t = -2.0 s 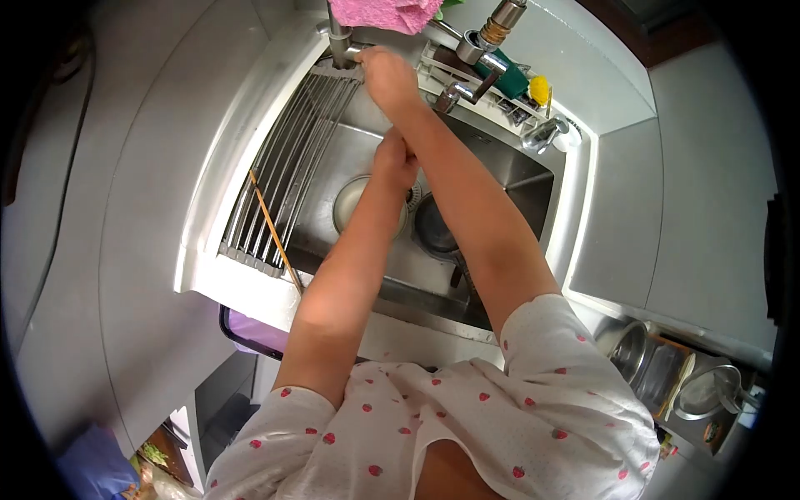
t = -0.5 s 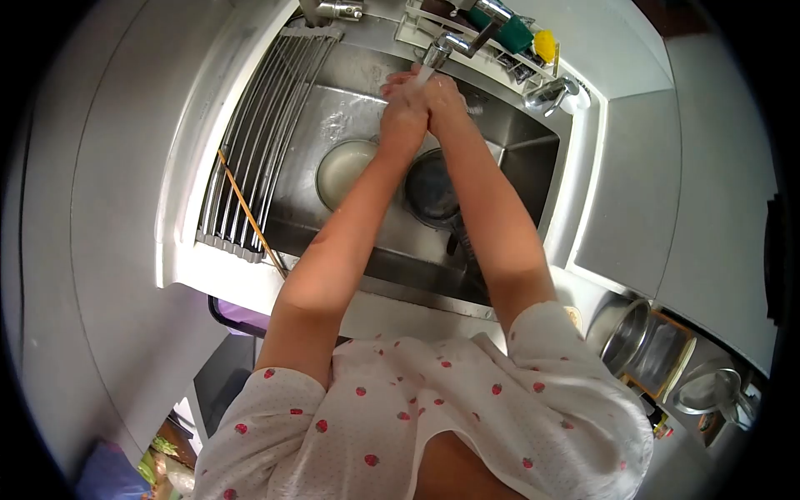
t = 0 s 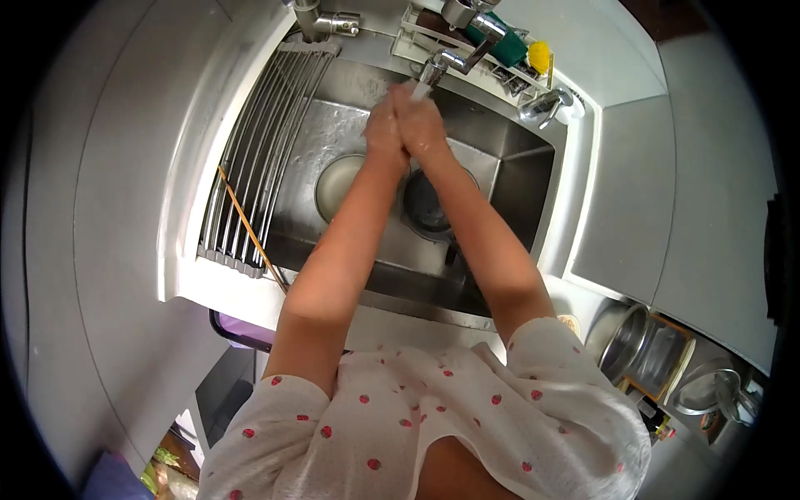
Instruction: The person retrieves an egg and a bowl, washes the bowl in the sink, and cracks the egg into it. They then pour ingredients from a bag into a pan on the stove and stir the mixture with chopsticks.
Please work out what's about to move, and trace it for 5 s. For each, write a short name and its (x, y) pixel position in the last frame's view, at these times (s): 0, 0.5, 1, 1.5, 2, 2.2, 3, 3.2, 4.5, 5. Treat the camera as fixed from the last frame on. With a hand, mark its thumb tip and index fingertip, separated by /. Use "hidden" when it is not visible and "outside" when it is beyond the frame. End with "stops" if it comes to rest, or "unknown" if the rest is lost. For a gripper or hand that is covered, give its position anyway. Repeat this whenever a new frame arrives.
brown egg: hidden hidden (330, 180) (354, 202) (362, 212) (376, 213) (349, 221) (344, 242) (467, 385) (489, 455)
cream ribbed ceramic bowl: (350, 190) (350, 190) (358, 193) (379, 136) (373, 146) (389, 145) (361, 157) (372, 171) (560, 391) (526, 465)
left hand: (391, 91)/(408, 91) (406, 103)/(406, 105) (316, 158)/(325, 161) (365, 167)/(360, 174) (363, 185)/(353, 173) (377, 186)/(367, 176) (349, 194)/(337, 180) (353, 216)/(334, 172) (502, 380)/(524, 348) (515, 459)/(510, 448)
right hand: (394, 99)/(398, 93) (340, 61)/(346, 40) (378, 169)/(381, 168) (429, 136)/(431, 134) (404, 129)/(401, 128) (374, 119)/(368, 118) (377, 102)/(386, 74) (407, 183)/(406, 176) (589, 369)/(589, 353) (524, 476)/(528, 467)

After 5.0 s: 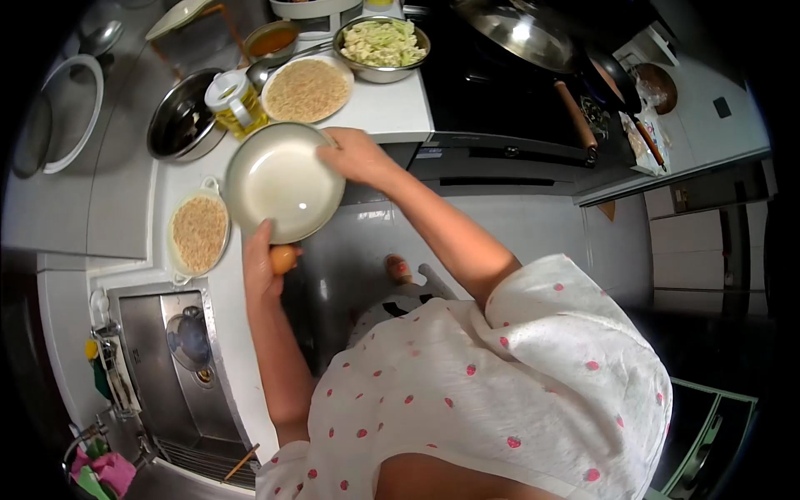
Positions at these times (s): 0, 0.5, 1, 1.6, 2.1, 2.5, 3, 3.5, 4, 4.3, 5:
brown egg: (282, 259) (417, 141) (400, 117) (399, 100) (456, 92) (456, 103) (433, 68) (413, 67) (411, 61) (420, 45) (404, 67)
cream ribbed ceramic bowl: (284, 182) (413, 109) (400, 92) stops
left hand: (269, 221)/(279, 220) (397, 113)/(399, 126) (384, 94)/(385, 107) (364, 99)/(378, 100) (406, 88)/(407, 91) (409, 88)/(409, 89) (426, 85)/(421, 68) (409, 81)/(401, 68) (400, 76)/(397, 60) (404, 59)/(404, 41) (404, 73)/(384, 59)
right hand: (324, 149)/(319, 147) (449, 100)/(443, 101) (434, 85)/(430, 87) (416, 111)/(413, 98) (442, 104)/(449, 98) (449, 119)/(452, 102) (431, 71)/(424, 73) (410, 81)/(404, 67) (415, 74)/(404, 59) (420, 58)/(412, 40) (401, 71)/(399, 52)

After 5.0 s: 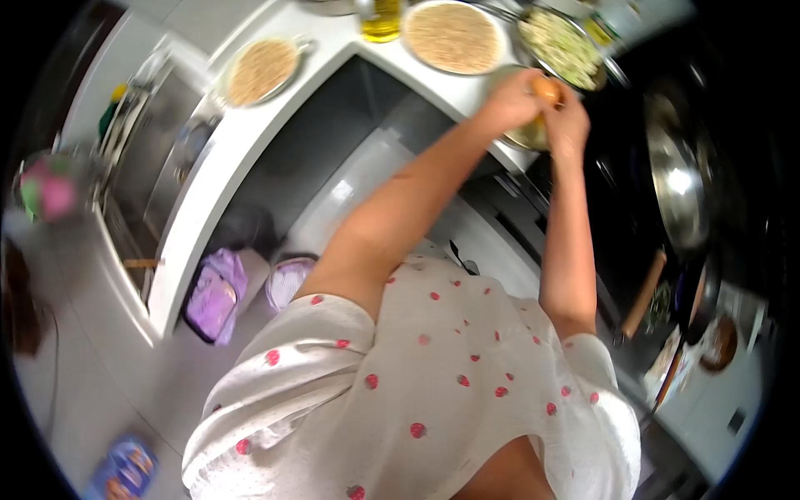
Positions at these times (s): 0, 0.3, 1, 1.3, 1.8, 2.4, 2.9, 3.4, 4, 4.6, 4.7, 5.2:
brown egg: (545, 91) (447, 76) (248, 309) hidden hidden hidden hidden hidden hidden hidden hidden hidden
left hand: (543, 98)/(539, 70) (457, 79)/(444, 64) (294, 341)/(293, 349) (290, 266)/(298, 266) (341, 51)/(360, 62) (511, 62)/(503, 79) (564, 322)/(560, 328) outside/(485, 498) outside (561, 471)/(556, 470) (580, 456)/(576, 455) (650, 400)/(650, 398)
right hand: (543, 95)/(559, 78) (458, 81)/(463, 62) (284, 261)/(266, 246) (313, 199)/(305, 189) (368, 56)/(370, 35) (512, 81)/(538, 66) (555, 326)/(573, 320) (483, 495)/outside outside (557, 472)/(563, 472) (579, 463)/(585, 462) (646, 415)/(649, 415)

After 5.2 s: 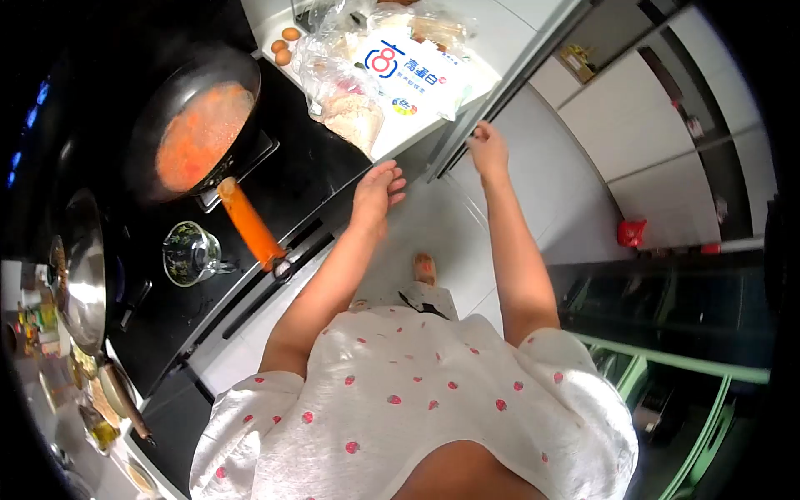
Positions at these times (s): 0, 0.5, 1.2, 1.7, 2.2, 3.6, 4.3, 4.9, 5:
white printed pasta bag: (410, 74) (404, 76) (408, 82) (398, 70) (408, 88) (419, 71) (418, 46) (415, 48) (416, 55)
left hand: (388, 172)/(395, 165) (401, 113)/(393, 114) (401, 97)/(384, 99) (404, 49)/(399, 61) (403, 59)/(404, 64) (414, 88)/(401, 70) (425, 55)/(423, 29) (422, 47)/(417, 33) (410, 40)/(404, 29)
right hand: (469, 139)/(479, 124) (449, 65)/(447, 63) (454, 77)/(451, 76) (452, 76)/(456, 73) (444, 60)/(427, 59) (465, 44)/(457, 34) (469, 27)/(463, 14) (467, 22)/(456, 9) (462, 28)/(451, 11)

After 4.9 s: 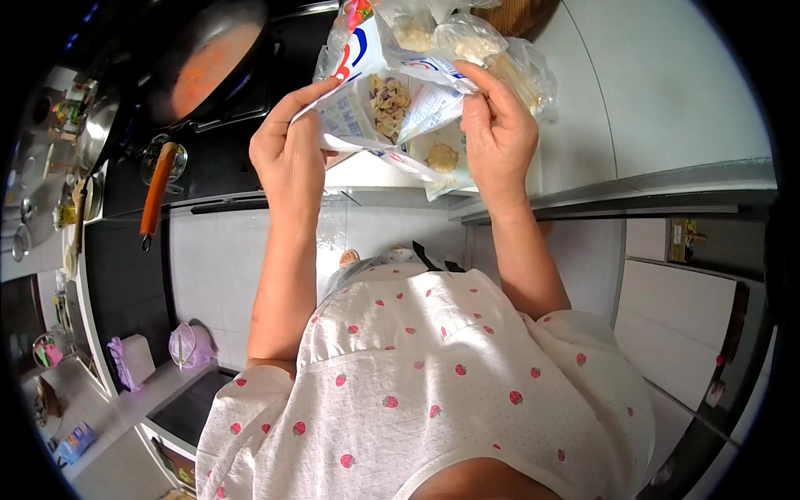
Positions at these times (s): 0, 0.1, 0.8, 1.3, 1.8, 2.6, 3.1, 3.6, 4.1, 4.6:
white printed pasta bag: (388, 97) (383, 107) (305, 37) outside outside (189, 13) (161, 26) (160, 25) (163, 27) outside
left hand: (309, 118)/(332, 89) (303, 101)/(325, 76) (225, 51)/(253, 46) (208, 42)/(207, 44) (208, 36)/(225, 32) (233, 36)/(235, 29) (218, 27)/(219, 21) (225, 20)/(228, 14) (231, 30)/(237, 23) (224, 43)/(225, 36)
right hand: (474, 96)/(464, 67) (454, 102)/(452, 67) (374, 71)/(381, 58) outside outside outside unknown

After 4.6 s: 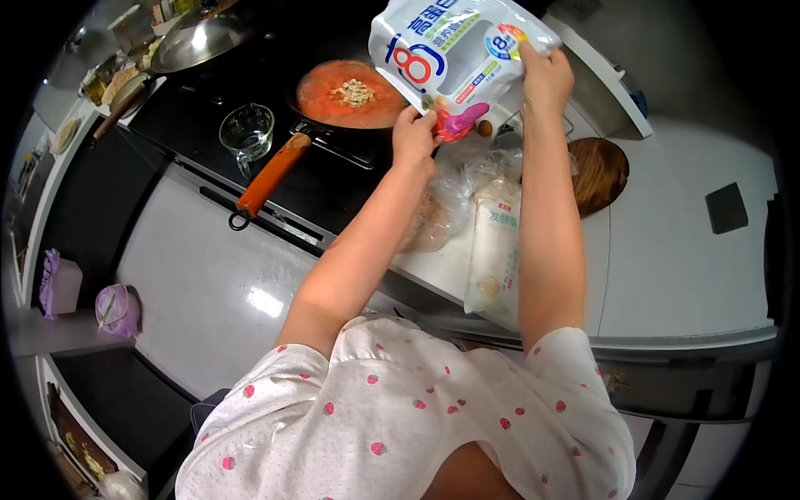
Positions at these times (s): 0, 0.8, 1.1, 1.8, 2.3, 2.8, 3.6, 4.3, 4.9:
white printed pasta bag: (452, 52) (457, 263) (428, 326) (280, 297) (198, 320) (101, 319) (38, 295) hidden hidden
left hand: (435, 112)/(434, 104) (419, 272)/(420, 242) (376, 295)/(387, 270) (246, 332)/(243, 314) (190, 354)/(189, 345) (98, 358)/(101, 349) (39, 335)/(41, 331) unknown
right hand: (521, 45)/(530, 46) (500, 266)/(500, 259) (485, 307)/(477, 298) (339, 308)/(336, 300) (244, 321)/(243, 311) (124, 314)/(123, 309) (51, 286)/(52, 286) unknown

